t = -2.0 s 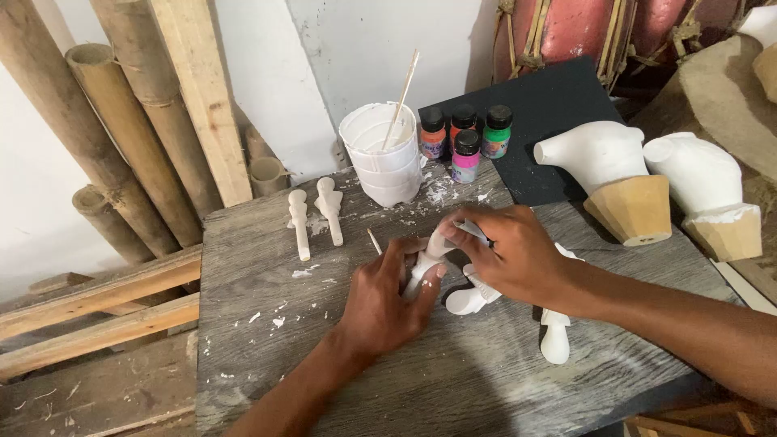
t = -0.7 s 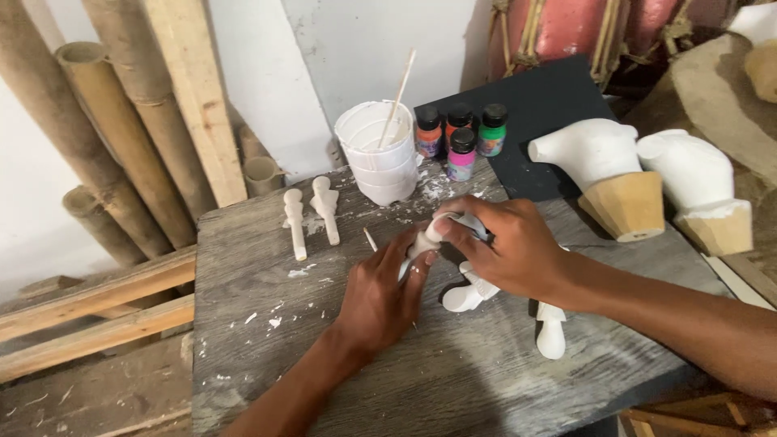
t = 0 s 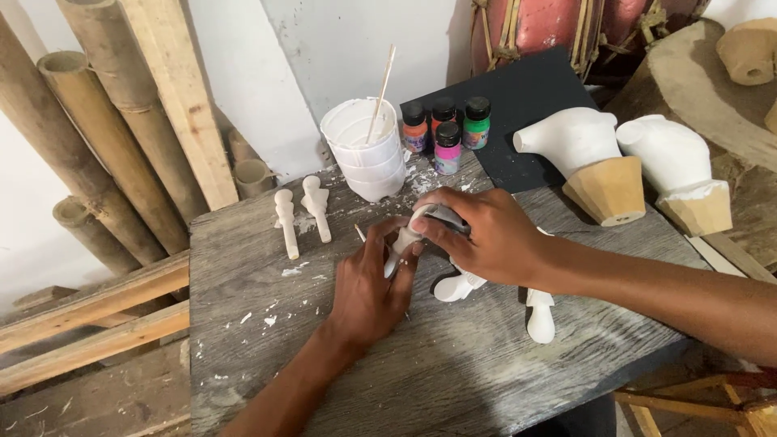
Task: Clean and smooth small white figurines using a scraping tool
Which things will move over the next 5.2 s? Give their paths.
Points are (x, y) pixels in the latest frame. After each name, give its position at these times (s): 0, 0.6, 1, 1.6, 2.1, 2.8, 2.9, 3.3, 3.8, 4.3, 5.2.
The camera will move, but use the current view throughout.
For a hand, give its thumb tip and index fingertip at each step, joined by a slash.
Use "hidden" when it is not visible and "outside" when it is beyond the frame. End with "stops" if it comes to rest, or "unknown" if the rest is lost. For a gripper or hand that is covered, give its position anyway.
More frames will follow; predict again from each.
white carved figurine limb: (403, 242) (405, 229) (404, 228) (399, 225) (409, 235) stops
folded grey sandpaper: (444, 216) (447, 205) (453, 207) (461, 203) (456, 208) (455, 207) (455, 208) (461, 207) (464, 201) (465, 204) (459, 209)
left hand: (415, 250)/(405, 221) (411, 242)/(401, 209) (402, 238)/(402, 220) (404, 237)/(387, 213) (419, 250)/(398, 224) (417, 248)/(397, 232) (417, 249)/(397, 233) (419, 252)/(401, 234) (418, 245)/(415, 219) (421, 248)/(408, 234) (421, 246)/(408, 234)
right hand: (420, 218)/(414, 211) (422, 212)/(416, 207) (428, 218)/(425, 209) (433, 204)/(423, 194) (436, 217)/(425, 201) (431, 211)/(430, 211) (432, 213)/(439, 218) (438, 208)/(449, 227) (448, 194)/(448, 215) (440, 198)/(440, 213) (434, 214)/(441, 216)

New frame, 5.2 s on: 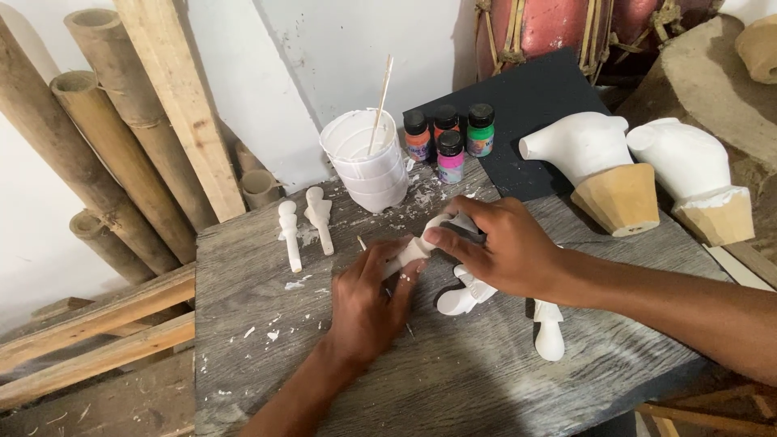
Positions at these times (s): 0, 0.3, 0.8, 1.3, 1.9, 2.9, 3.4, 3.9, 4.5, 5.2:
left hand: (422, 260)/(408, 248) (417, 264)/(409, 241) (422, 266)/(409, 246) (421, 267)/(409, 247) (418, 265)/(405, 246) (430, 271)/(412, 259) (433, 273)/(413, 263) (429, 269)/(412, 255) (421, 266)/(413, 248) (417, 264)/(407, 238)
right hand: (433, 228)/(442, 229) (442, 218)/(456, 237) (435, 229)/(441, 233) (427, 247)/(439, 230) (427, 244)/(430, 220) (440, 229)/(439, 228) (438, 234)/(441, 228) (442, 224)/(445, 230) (446, 217)/(472, 240) (432, 235)/(438, 229)

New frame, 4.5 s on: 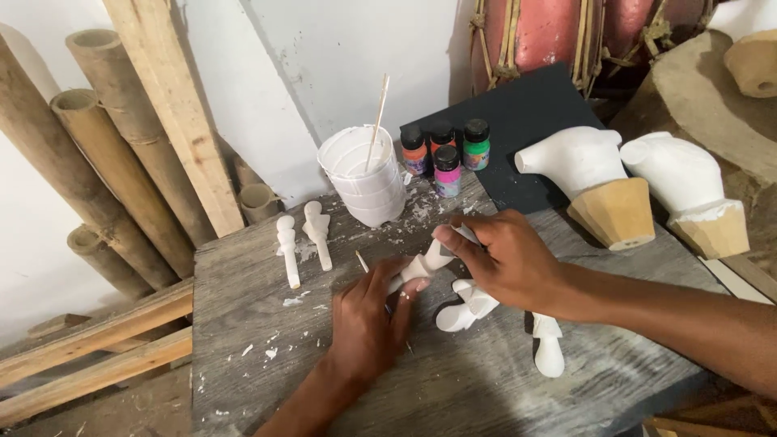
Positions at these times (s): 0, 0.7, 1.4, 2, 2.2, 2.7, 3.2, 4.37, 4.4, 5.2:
folded grey sandpaper: (463, 234) (453, 236) (450, 253) (457, 238) (458, 233) (460, 226) (462, 220) (464, 235) stops
left hand: (419, 283)/(410, 265) (415, 280)/(404, 254) (402, 283)/(405, 257) (401, 281)/(407, 262) (400, 283)/(406, 263) (408, 288)/(410, 263) (419, 294)/(415, 264) (408, 291)/(415, 267) (408, 291)/(416, 266) (402, 289)/(418, 270)
right hand: (443, 234)/(468, 256) (428, 252)/(435, 245) (427, 267)/(424, 250) (435, 246)/(419, 256) (433, 242)/(426, 263) (436, 238)/(429, 264) (440, 228)/(435, 263) (436, 244)/(465, 258) stops

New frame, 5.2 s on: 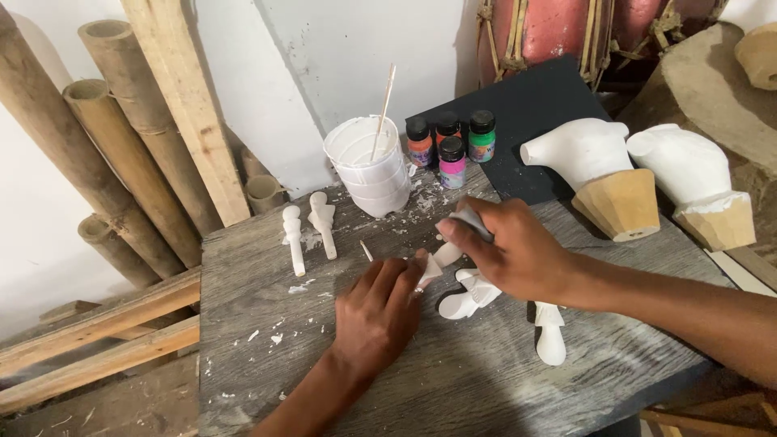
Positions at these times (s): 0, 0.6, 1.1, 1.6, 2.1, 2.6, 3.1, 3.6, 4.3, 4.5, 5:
white carved figurine limb: (432, 266) (429, 263) (418, 253) (423, 249) (413, 253) (425, 260) (418, 255) (401, 247) stops
folded grey sandpaper: (469, 221) (466, 222) (466, 211) (469, 211) (456, 230) (465, 230) (460, 238) (464, 232) (451, 249) (451, 240) (445, 217)
left hand: (406, 279)/(423, 259) (410, 276)/(418, 255) (404, 272)/(401, 254) (423, 269)/(414, 235) (418, 275)/(405, 247) (426, 284)/(416, 255) (420, 275)/(416, 240) (404, 260)/(393, 242) (400, 264)/(399, 239) stops
right hand: (443, 228)/(473, 246) (442, 231)/(465, 247) (436, 231)/(436, 235) (441, 225)/(448, 242) (434, 244)/(431, 239) (446, 235)/(457, 229) (441, 244)/(436, 232) (465, 232)/(467, 241) (442, 251)/(434, 236) (449, 242)/(432, 237) (449, 221)/(449, 211)

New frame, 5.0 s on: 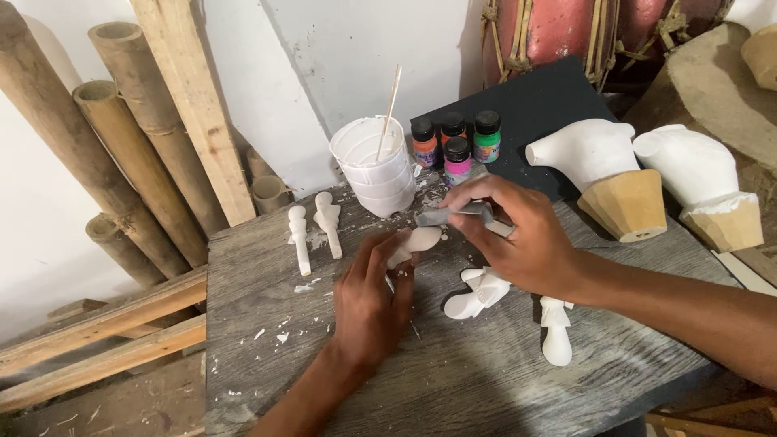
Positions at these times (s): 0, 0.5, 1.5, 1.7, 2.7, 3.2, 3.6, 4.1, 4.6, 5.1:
white carved figurine limb: (410, 245) (413, 247) (409, 251) (409, 250) (418, 259) (417, 254) (421, 253) (429, 261) (423, 255) (422, 255)
folded grey sandpaper: (450, 215) (465, 222) (442, 233) (445, 234) (457, 240) (452, 230) (466, 224) (472, 218) (460, 223) (454, 233)
left hand: (409, 258)/(402, 232) (409, 260)/(407, 236) (405, 260)/(403, 234) (405, 262)/(396, 238) (423, 268)/(410, 247) (427, 270)/(415, 239) (423, 277)/(411, 242) (421, 283)/(420, 248) (420, 280)/(418, 258) (414, 278)/(418, 255)
right hand: (455, 219)/(454, 209) (447, 230)/(442, 226) (446, 245)/(414, 231) (442, 248)/(413, 229) (450, 259)/(434, 247) (439, 249)/(432, 227) (453, 232)/(455, 228) (447, 230)/(477, 231) (440, 236)/(464, 239) (431, 242)/(462, 238)

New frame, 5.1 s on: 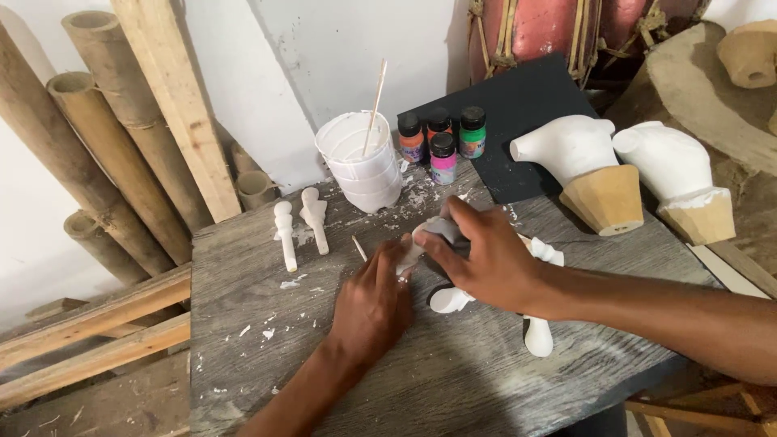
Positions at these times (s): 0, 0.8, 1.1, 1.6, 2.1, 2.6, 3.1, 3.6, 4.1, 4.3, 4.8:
folded grey sandpaper: (442, 229) (449, 215) (449, 212) (436, 243) (450, 208) (436, 238) (438, 230) (439, 229) (446, 218) stops
right hand: (419, 238)/(450, 235) (428, 224)/(451, 230) (429, 220)/(452, 226) (411, 251)/(441, 247) (426, 218)/(456, 225) (414, 252)/(436, 244) (420, 239)/(440, 240) (421, 238)/(433, 237) (423, 230)/(444, 230) (423, 230)/(442, 228) (424, 229)/(447, 223)

